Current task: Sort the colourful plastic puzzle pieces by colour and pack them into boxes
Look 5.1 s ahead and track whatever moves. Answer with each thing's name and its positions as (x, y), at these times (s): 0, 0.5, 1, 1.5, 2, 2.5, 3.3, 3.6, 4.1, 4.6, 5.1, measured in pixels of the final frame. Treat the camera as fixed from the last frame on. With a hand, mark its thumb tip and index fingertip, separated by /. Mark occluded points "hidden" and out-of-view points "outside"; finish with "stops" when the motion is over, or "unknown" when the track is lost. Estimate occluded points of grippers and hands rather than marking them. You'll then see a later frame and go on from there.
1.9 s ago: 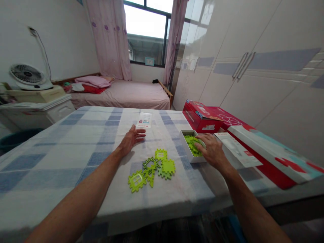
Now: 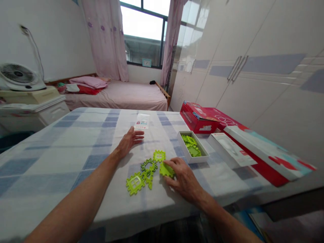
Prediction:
solid green square puzzle piece: (167, 169) (194, 140) (195, 151) (196, 151) (197, 152) (197, 152) (197, 152) (197, 152) (197, 152) hidden hidden
green arched window puzzle piece: (159, 156) (159, 156) (159, 156) (159, 156) (160, 154) (191, 143) (191, 143) (191, 143) (191, 143) hidden hidden
green ring and triangle puzzle pieces: (148, 170) (148, 170) (148, 170) (148, 170) (148, 170) (148, 170) (148, 170) (148, 170) (159, 156) (192, 145) (191, 147)
right hand: (167, 175)/(164, 162) (194, 142)/(194, 134) (197, 148)/(195, 143) (186, 141)/(184, 138) (160, 158)/(159, 147) (190, 144)/(193, 139) (184, 144)/(183, 139) (145, 186)/(144, 160) (162, 158)/(161, 152) (198, 142)/(195, 142) (196, 147)/(194, 144)

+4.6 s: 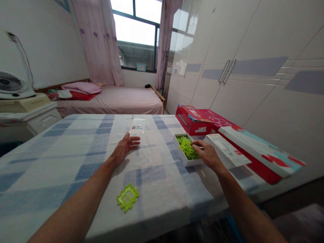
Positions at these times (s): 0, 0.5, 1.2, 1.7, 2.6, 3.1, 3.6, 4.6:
green square window puzzle piece: (128, 198) (128, 198) (128, 198) (128, 198) (128, 198) (128, 198) (125, 198) (183, 140)
right hand: (194, 145)/(190, 145) (191, 150)/(189, 146) (189, 136)/(192, 138) (188, 138)/(189, 138) (193, 139)/(192, 140) (177, 147)/(174, 145) (124, 217)/(130, 198) (179, 136)/(180, 134)

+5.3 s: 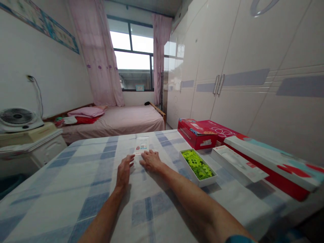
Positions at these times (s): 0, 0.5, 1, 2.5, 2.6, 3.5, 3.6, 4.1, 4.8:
flat white printed box lid: (142, 145) (142, 145) (141, 143) hidden (138, 139) (194, 177) (201, 177) (205, 165) (200, 163)
left hand: (129, 155)/(135, 156) (136, 161)/(139, 160) (133, 161)/(136, 159) (132, 167)/(133, 163) (132, 165)/(131, 163) (188, 172)/(189, 173) (195, 168)/(196, 169) (191, 163)/(187, 157) (196, 167)/(185, 159)
right hand: (140, 161)/(142, 157) (142, 150)/(150, 146) (137, 150)/(149, 142) unknown

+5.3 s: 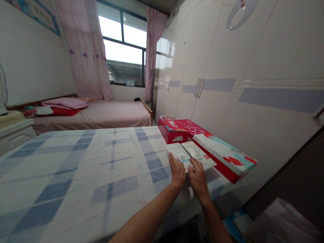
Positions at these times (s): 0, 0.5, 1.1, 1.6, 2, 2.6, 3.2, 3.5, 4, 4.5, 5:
left hand: (179, 163)/(170, 155) (164, 154)/(159, 145) (122, 159)/(124, 156) stops
right hand: (190, 165)/(189, 158) (178, 164)/(175, 157) (132, 157)/(128, 158) (134, 157)/(129, 158) (135, 157)/(129, 158) (135, 157)/(129, 158) (135, 157)/(129, 158) (134, 157)/(129, 158) (135, 157)/(129, 158) (136, 156)/(131, 155) (179, 168)/(188, 154)

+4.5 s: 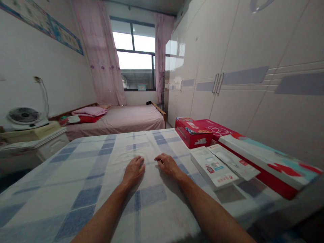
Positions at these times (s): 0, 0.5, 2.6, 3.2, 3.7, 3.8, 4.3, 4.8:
small white cardboard box: (213, 169) (213, 169) hidden (78, 175) (28, 193) (33, 191) (40, 177) (15, 172)
pile of green puzzle pieces: hidden hidden hidden (72, 171) (42, 189) (51, 189) (43, 199) (43, 199)
left hand: (143, 165)/(144, 160) (143, 164)/(144, 160) (157, 161)/(158, 160) (64, 177)/(85, 168) (29, 184)/(40, 192) (36, 181)/(42, 190) (42, 177)/(28, 173) outside/(23, 171)
right hand: (159, 162)/(154, 161) (210, 177)/(220, 161) unknown

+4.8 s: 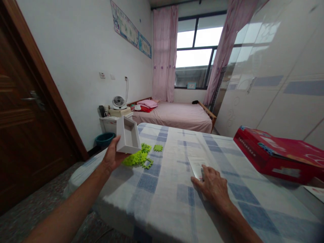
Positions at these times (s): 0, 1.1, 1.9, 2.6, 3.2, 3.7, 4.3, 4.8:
small white cardboard box: (128, 136) (178, 166) (176, 166) (177, 165) (176, 165) (177, 166) (175, 169) (174, 165)
flat white printed box lid: (199, 170) (199, 170) (199, 170) (199, 170) (198, 175) (193, 176) (184, 163) (175, 158)
left hand: (122, 137)/(128, 136) (172, 166)/(176, 164) (172, 166)/(177, 164) (171, 166)/(177, 166) (172, 166)/(178, 166) (172, 166)/(178, 165) (173, 166)/(178, 161) (169, 161)/(170, 160)
right hand: (196, 176)/(203, 166) (201, 181)/(203, 171) unknown

